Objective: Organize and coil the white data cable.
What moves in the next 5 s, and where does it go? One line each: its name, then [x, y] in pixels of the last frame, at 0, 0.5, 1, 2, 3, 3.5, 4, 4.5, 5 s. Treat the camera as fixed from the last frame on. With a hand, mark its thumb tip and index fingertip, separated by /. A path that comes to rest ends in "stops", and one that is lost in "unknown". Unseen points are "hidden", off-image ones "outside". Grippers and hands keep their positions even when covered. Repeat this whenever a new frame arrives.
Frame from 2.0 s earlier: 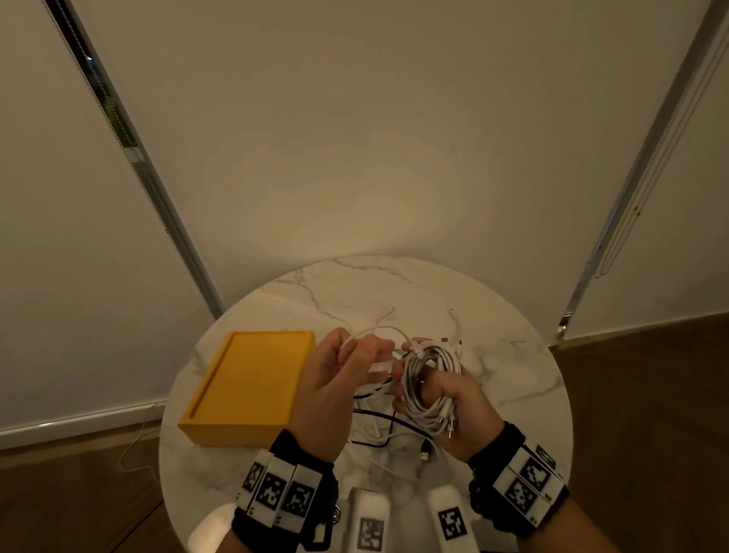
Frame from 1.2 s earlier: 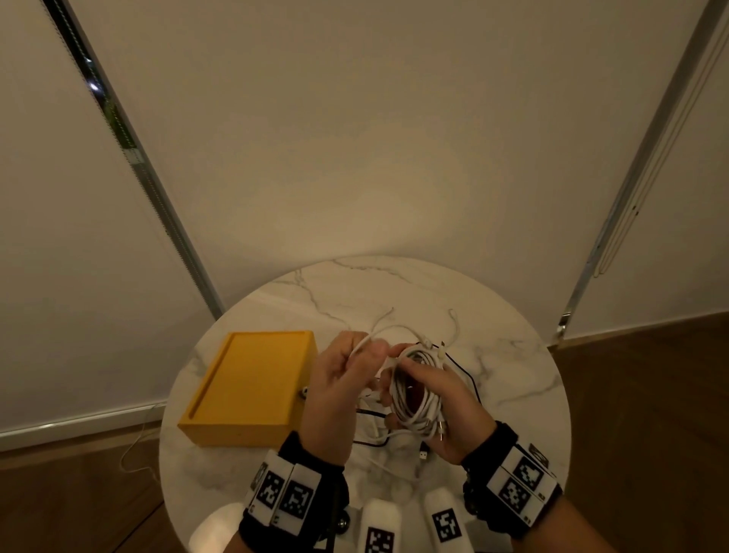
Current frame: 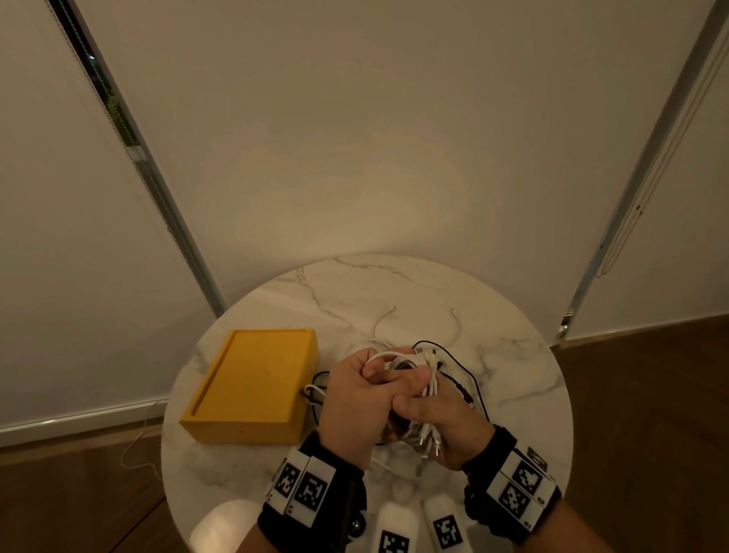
coiled white data cable bundle: [420, 397] [424, 387] [418, 390] [464, 332] [394, 397] [391, 399] [385, 402] [415, 367] [430, 356]
left hand: [430, 375]/[401, 381] [387, 351]/[398, 340] [394, 368]/[394, 364] [387, 390]/[362, 418] [377, 355]/[379, 357] [375, 357]/[379, 346] [366, 368]/[363, 366] [383, 368]/[407, 380] [401, 387]/[408, 401]
right hand: [380, 396]/[367, 369] [411, 400]/[387, 376] [406, 411]/[378, 363] [441, 351]/[448, 314] [360, 403]/[370, 390] [376, 410]/[362, 394] [366, 412]/[352, 378] [394, 375]/[391, 331] [411, 353]/[418, 315]

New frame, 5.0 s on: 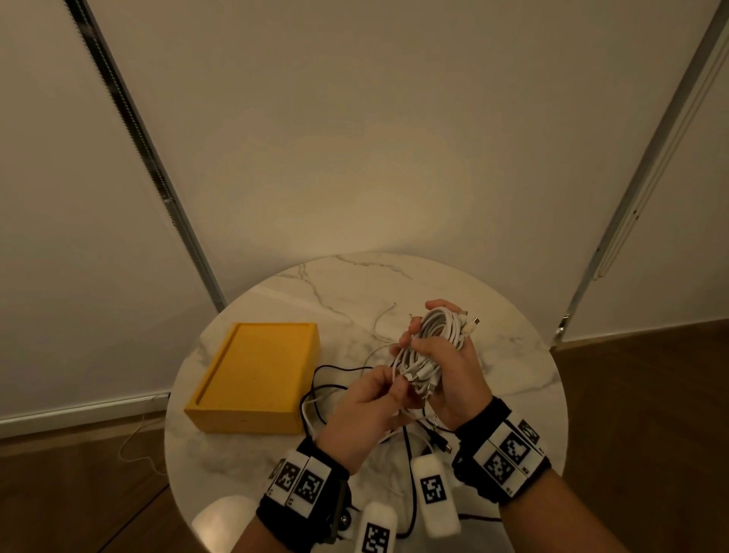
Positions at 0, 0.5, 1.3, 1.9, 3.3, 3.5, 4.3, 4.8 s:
coiled white data cable bundle: [432, 347] [471, 322] [476, 302] [423, 336] [390, 378] [398, 374] [407, 361] [402, 369]
left hand: [403, 376]/[410, 391] [380, 375]/[374, 404] [330, 344]/[309, 356] [367, 369]/[366, 363] [378, 407]/[375, 385] [384, 395]/[388, 385] [388, 356]/[393, 344] [374, 356]/[377, 350]
right hand: [414, 343]/[421, 307] [446, 318]/[464, 280] [447, 315]/[466, 276] [396, 353]/[408, 316] [356, 431]/[360, 371] [378, 414]/[376, 364] [376, 385]/[385, 350] [380, 391]/[378, 351]

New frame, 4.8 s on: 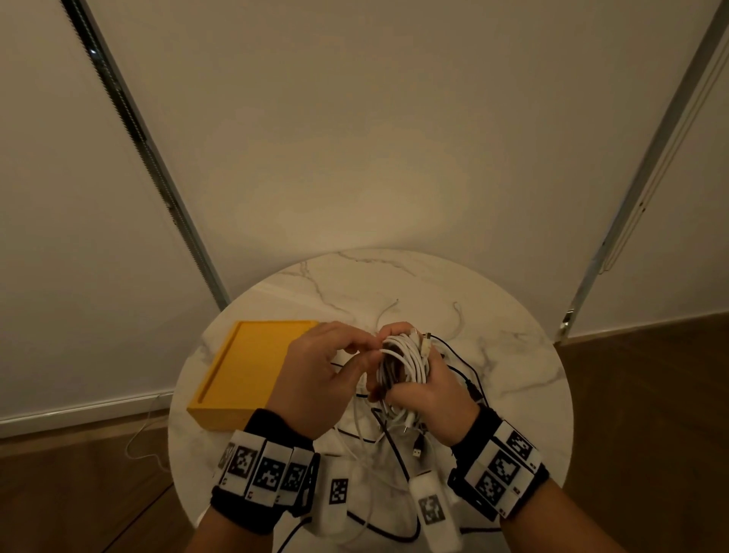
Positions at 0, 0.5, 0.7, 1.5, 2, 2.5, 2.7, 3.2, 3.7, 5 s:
coiled white data cable bundle: [404, 367] [401, 368] [414, 359] [444, 340] [466, 330] [434, 340] [443, 337] [429, 342] [396, 373] [404, 368]
left hand: [376, 354]/[379, 348] [376, 349]/[369, 343] [382, 361]/[377, 348] [392, 377]/[401, 370] [339, 359]/[330, 371] [418, 397]/[426, 380] [413, 393]/[416, 387] [405, 388]/[416, 389] [384, 401]/[378, 380] [367, 351]/[370, 343]
right hand: [383, 389]/[380, 349] [382, 394]/[371, 350] [392, 380]/[389, 336] [418, 358]/[431, 320] [430, 344]/[452, 311] [390, 340]/[418, 314] [401, 339]/[428, 313] [387, 345]/[420, 318] [363, 428]/[365, 353] [386, 395]/[375, 344]

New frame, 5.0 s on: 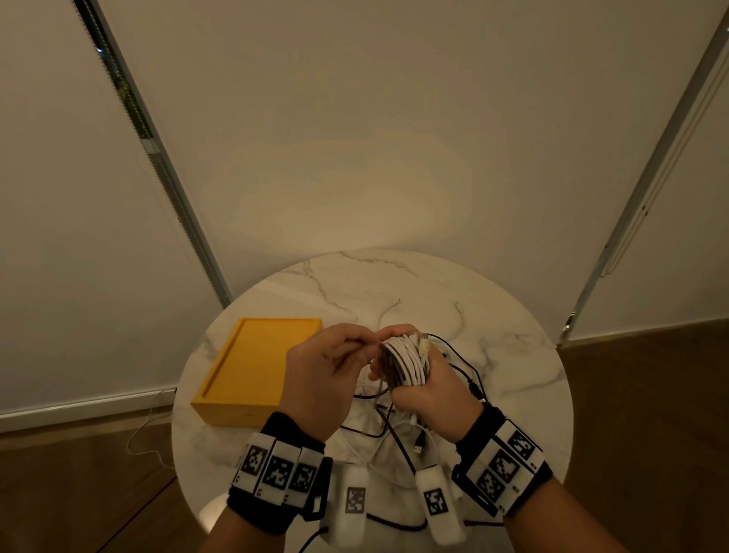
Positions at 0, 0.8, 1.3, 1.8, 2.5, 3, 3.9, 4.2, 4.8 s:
coiled white data cable bundle: [407, 365] [441, 346] [440, 349] [424, 365] [431, 374] [401, 422] [459, 351] [408, 373] [446, 353]
left hand: [370, 348]/[373, 339] [411, 371]/[415, 342] [413, 370]/[400, 327] [421, 402]/[423, 325] [384, 473]/[372, 456] [374, 449]/[369, 434] [342, 296]/[344, 308] [335, 275]/[353, 289] [270, 287]/[281, 296]
right hand: [389, 391]/[378, 341] [426, 355]/[421, 310] [415, 360]/[414, 317] [390, 362]/[396, 354] [408, 369]/[408, 357] [398, 440]/[375, 425] [445, 359]/[436, 319] [393, 393]/[374, 333] [425, 360]/[422, 321]

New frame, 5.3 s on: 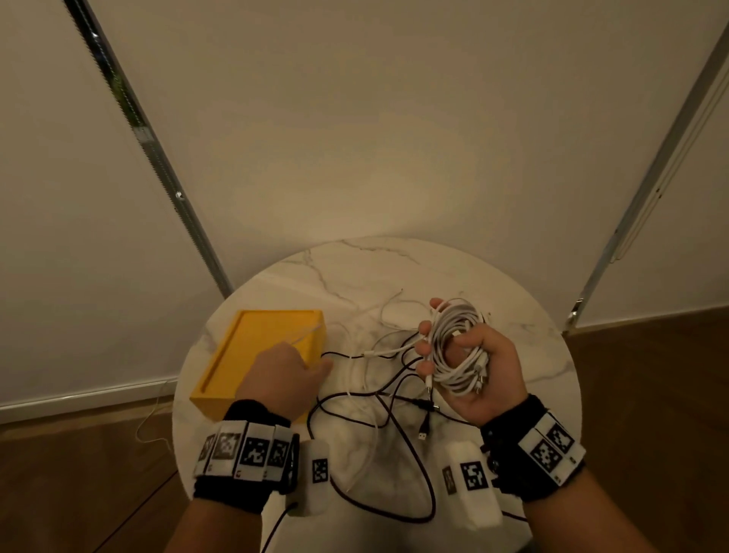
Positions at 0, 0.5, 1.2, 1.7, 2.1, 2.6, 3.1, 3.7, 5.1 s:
coiled white data cable bundle: [458, 348] [453, 347] [435, 357] [416, 360] [416, 365] [456, 347] [438, 362] [431, 365] [429, 352]
left hand: [329, 358]/[301, 386] [385, 365]/[376, 383] [385, 341]/[390, 353] [405, 353]/[405, 360] [409, 352]/[408, 367] [387, 368]/[377, 410] [406, 361]/[419, 337] [410, 377]/[390, 330] [395, 336]/[424, 327]
right hand: [452, 341]/[429, 304] [447, 340]/[430, 304] [407, 345]/[412, 319] [379, 382]/[392, 321] [387, 396]/[386, 336] [433, 362]/[436, 320] [428, 371]/[407, 337] [420, 381]/[395, 338] [395, 351]/[404, 322]

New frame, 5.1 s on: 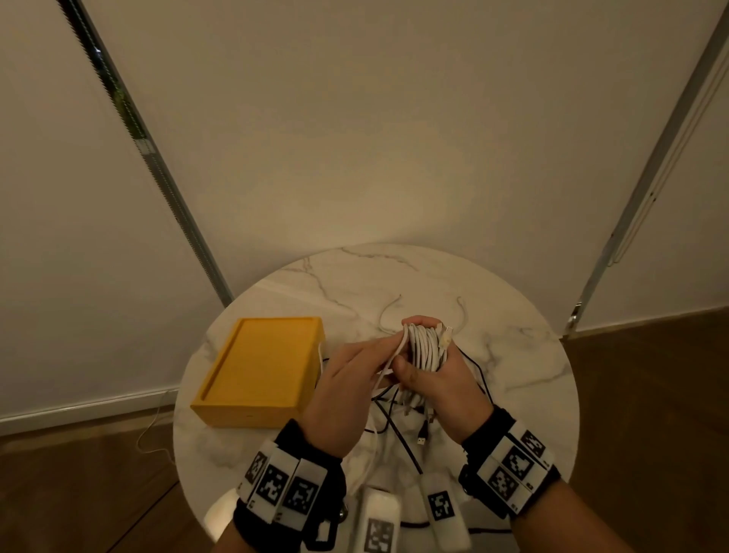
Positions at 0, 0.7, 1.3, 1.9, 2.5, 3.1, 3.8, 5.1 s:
coiled white data cable bundle: [424, 356] [416, 357] [417, 356] [457, 345] [429, 366] [423, 374] [414, 389] [423, 354]
left hand: [390, 340]/[419, 331] [398, 361]/[409, 345] [400, 360]/[403, 340] [389, 360]/[395, 372] [398, 380]/[388, 309] [406, 394]/[382, 313] [368, 348]/[362, 348] [392, 346]/[411, 350]
right hand: [390, 354]/[400, 327] [372, 392]/[395, 333] [377, 390]/[397, 333] [429, 360]/[435, 320] [418, 373]/[390, 343] [415, 394]/[381, 354] [410, 407]/[377, 352] [387, 376]/[407, 325]

